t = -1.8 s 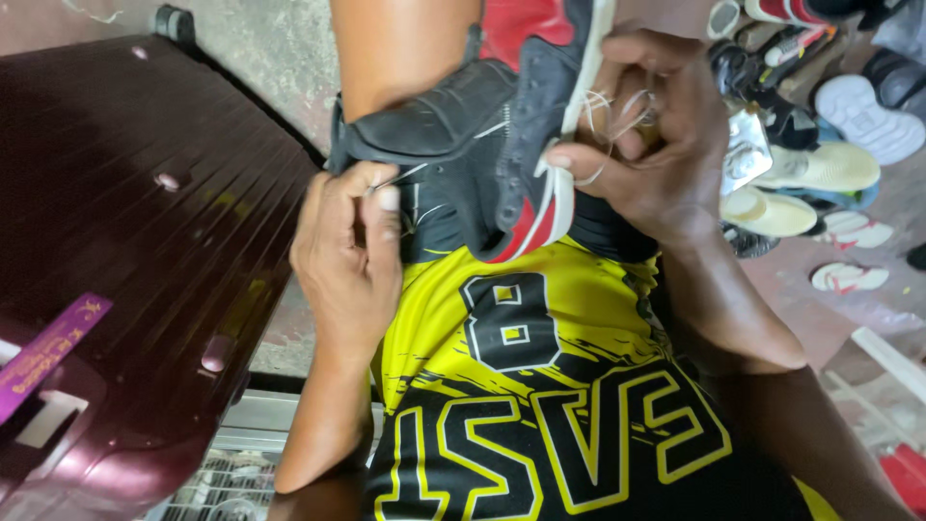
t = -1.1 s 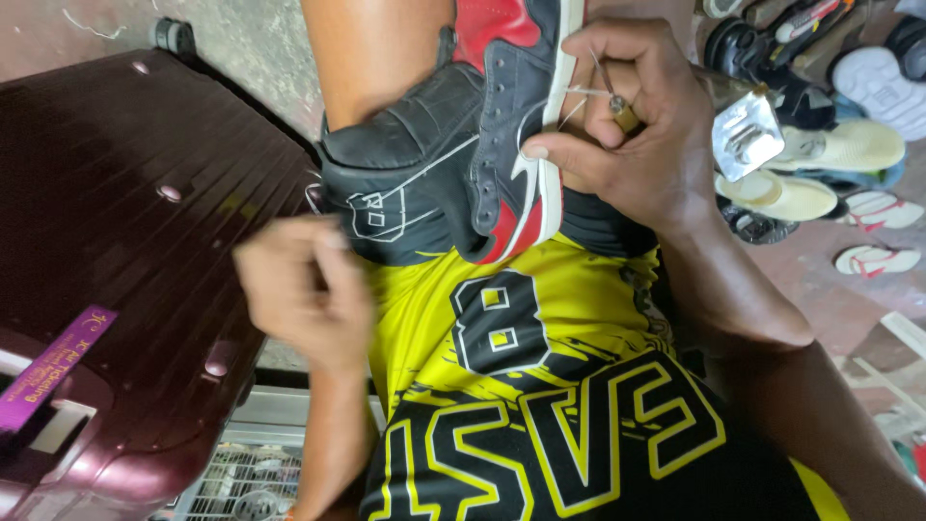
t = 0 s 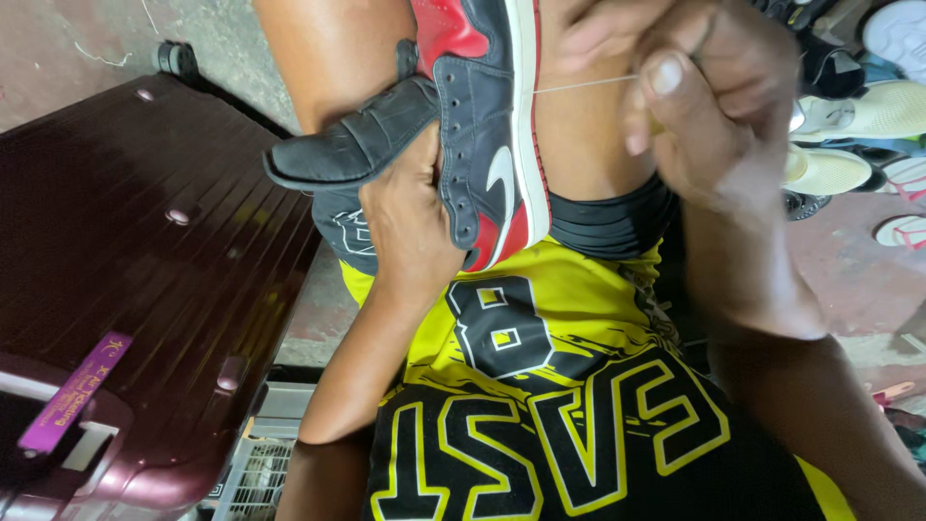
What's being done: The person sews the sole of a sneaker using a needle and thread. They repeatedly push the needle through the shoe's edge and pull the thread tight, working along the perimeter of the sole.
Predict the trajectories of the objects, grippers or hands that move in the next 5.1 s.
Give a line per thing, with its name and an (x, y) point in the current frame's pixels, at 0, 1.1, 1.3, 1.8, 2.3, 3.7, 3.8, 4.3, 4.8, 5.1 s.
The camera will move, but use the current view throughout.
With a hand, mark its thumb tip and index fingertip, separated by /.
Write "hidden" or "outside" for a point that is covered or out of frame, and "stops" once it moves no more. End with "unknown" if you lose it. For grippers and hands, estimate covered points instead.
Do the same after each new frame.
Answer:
black and red sneaker: (477, 119) (487, 122) (494, 109) (456, 133) (454, 128) (468, 117) (468, 118) (504, 116) (492, 113) (493, 106)
stitching awl with brass-colored handle: (654, 119) (639, 93) (636, 89) (666, 170) (604, 157) (513, 89) (532, 89) (627, 88) (629, 89) (643, 93)
white sewing thread: (582, 85) (564, 79) (561, 78) (560, 107) (599, 70) hidden hidden hidden hidden (431, 214)
left hand: (472, 157)/(462, 124) (464, 170)/(464, 168) (452, 187)/(465, 143) (431, 183)/(453, 138) (440, 177)/(459, 127) (464, 169)/(477, 136) (468, 167)/(481, 130) (317, 237)/(341, 254) (459, 185)/(445, 150) (398, 248)/(398, 246)
right hand: (657, 59)/(636, 100) (575, 24)/(586, 76) outside/(648, 49) (612, 136)/(597, 110) (553, 123)/(536, 100) (539, 90)/(530, 82) (530, 100)/(530, 90) (577, 80)/(583, 78) (584, 83)/(581, 76) (585, 93)/(594, 82)

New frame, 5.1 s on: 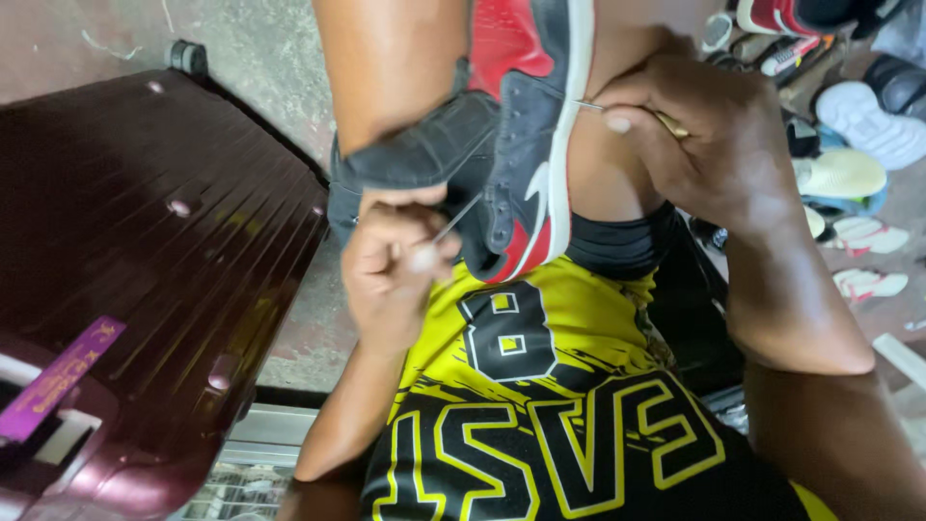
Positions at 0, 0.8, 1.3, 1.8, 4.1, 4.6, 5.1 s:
black and red sneaker: (524, 123) (493, 137) (498, 143) (498, 132) (514, 62) (520, 54) (509, 124)
stitching awl with brass-colored handle: (663, 122) (633, 111) (590, 115) hidden hidden hidden (683, 128)
white sewing thread: (460, 217) (577, 110) (579, 115) (572, 106) (648, 114) (583, 164) (606, 124)
left hand: (428, 247)/(424, 247) (466, 150)/(487, 140) (484, 192)/(493, 171) (487, 165)/(496, 163) (609, 218)/(599, 47) (600, 204)/(598, 63) (460, 198)/(459, 188)
right hand: (609, 119)/(619, 109) (586, 125)/(595, 106) (594, 126)/(617, 115) (581, 132)/(630, 111) unknown

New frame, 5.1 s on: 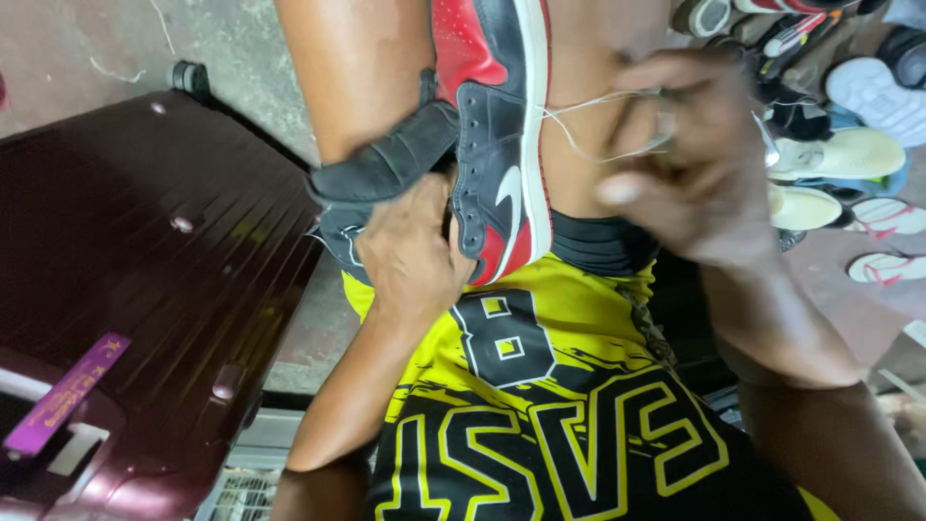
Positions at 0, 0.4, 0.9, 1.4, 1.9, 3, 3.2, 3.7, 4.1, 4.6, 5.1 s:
stitching awl with brass-colored handle: (663, 123) (592, 135) (598, 137) (588, 112) hidden (639, 94) (729, 77) (624, 148) (629, 146) (553, 92) hidden
white sewing thread: (586, 123) (398, 202) (554, 103) (570, 132) (511, 144) (572, 81) (598, 92) (665, 84) (664, 77) hidden hidden
left hand: (447, 203)/(446, 193) (330, 233)/(311, 288) (461, 208)/(458, 160) (458, 180)/(426, 234) (495, 181)/(480, 155) (464, 203)/(471, 155) (489, 196)/(491, 132) (471, 190)/(484, 130) (475, 195)/(483, 134) (488, 204)/(491, 148) (485, 201)/(485, 154)
right hand: (599, 178)/(641, 79) (509, 159)/(566, 82) (534, 177)/(589, 39) (545, 152)/(586, 114) (559, 90)/(562, 114) (657, 14)/(628, 31) outside/(735, 17) (582, 125)/(567, 100) (586, 121)/(566, 95) (589, 105)/(578, 102) (546, 95)/(572, 84)

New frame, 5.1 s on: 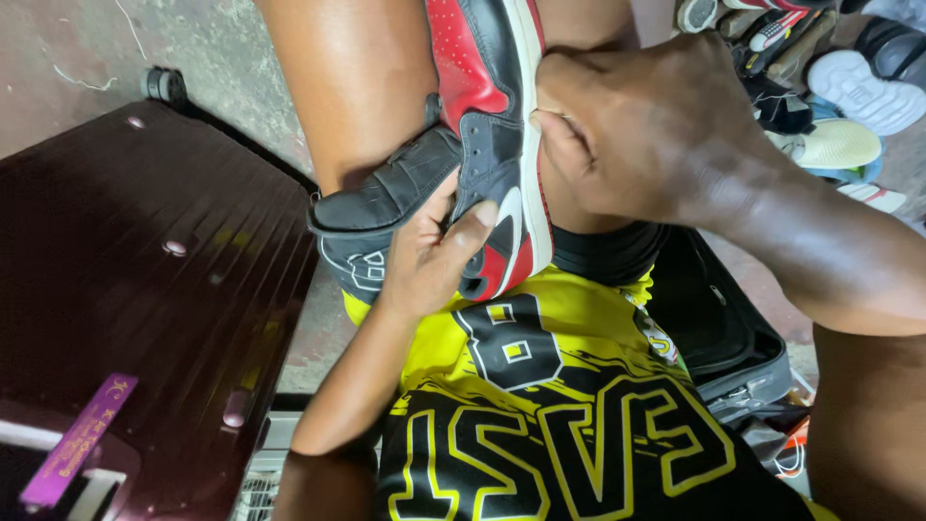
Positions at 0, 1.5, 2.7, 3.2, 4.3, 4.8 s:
black and red sneaker: (492, 145) (475, 152) (474, 148) (503, 161) (507, 104) (505, 100)
stitching awl with brass-colored handle: hidden (613, 126) hidden (726, 116) (660, 172) hidden
white sewing thread: hidden (522, 117) hidden (586, 109) (567, 184) (626, 161)
left hand: (485, 217)/(481, 168) (430, 183)/(450, 160) (442, 178)/(467, 154) (476, 263)/(446, 227) (589, 210)/(609, 88) (595, 230)/(592, 89)
right hand: (548, 120)/(573, 109) (568, 143)/(576, 124) (556, 142)/(616, 128) (678, 122)/(735, 119) (582, 193)/(592, 172) unknown

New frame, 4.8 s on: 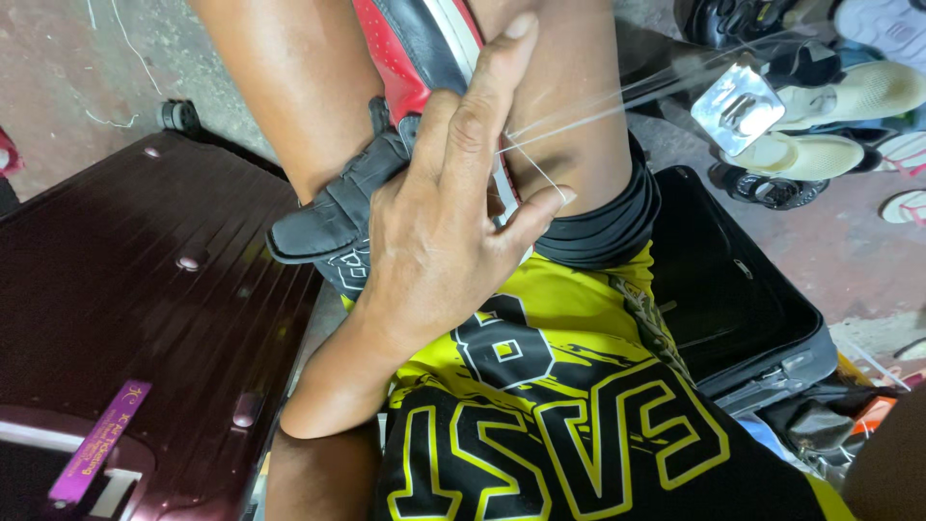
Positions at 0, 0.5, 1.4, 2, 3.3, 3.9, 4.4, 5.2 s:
black and red sneaker: (427, 80) (421, 71) (457, 142) (457, 138) (438, 127) (455, 126) (440, 135) (447, 141)
stitching awl with brass-colored handle: hidden hidden (566, 126) (559, 119) hidden hidden (642, 138) (497, 98)
white sewing thread: (564, 127) (545, 102) (521, 112) (517, 101) (621, 44) (559, 68) (518, 84) (564, 52)
left hand: (556, 205)/(497, 53) (556, 192)/(478, 40) (401, 215)/(385, 260) (394, 260)/(386, 234) (433, 193)/(425, 211) (427, 189)/(432, 186) (444, 196)/(452, 144) (454, 204)/(457, 153)

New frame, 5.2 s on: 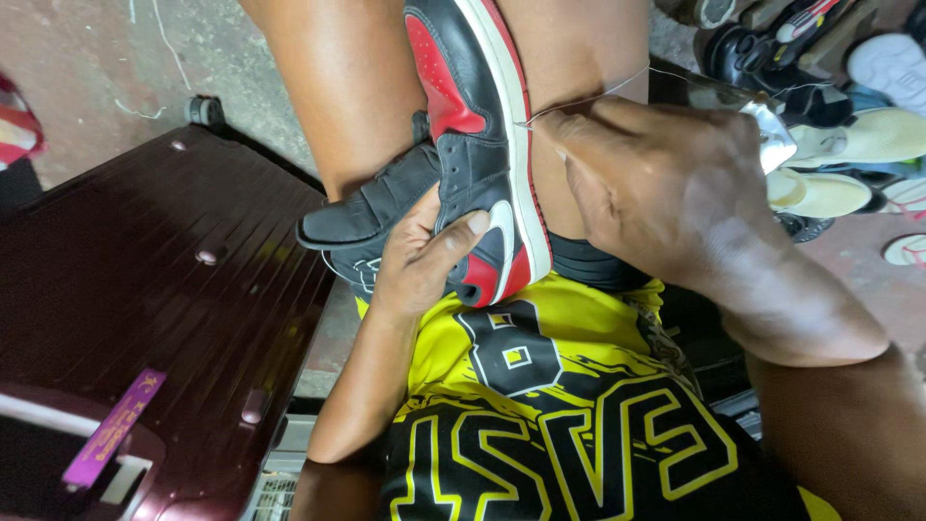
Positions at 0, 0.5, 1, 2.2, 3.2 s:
black and red sneaker: (477, 159) (484, 157) (496, 153) (476, 155) (477, 157)
stitching awl with brass-colored handle: (538, 127) (575, 127) (611, 126) (582, 119) hidden
white sewing thread: (608, 90) (432, 206) (343, 266) (526, 112) (316, 205)
left hand: (479, 221)/(486, 171) (487, 221)/(490, 169) (321, 266)/(341, 282) (441, 170)/(461, 147) (454, 184)/(478, 158)
right hand: (571, 148)/(545, 119) (526, 124)/(541, 113) (562, 113)/(577, 119) (553, 135)/(553, 115) (556, 136)/(590, 122)

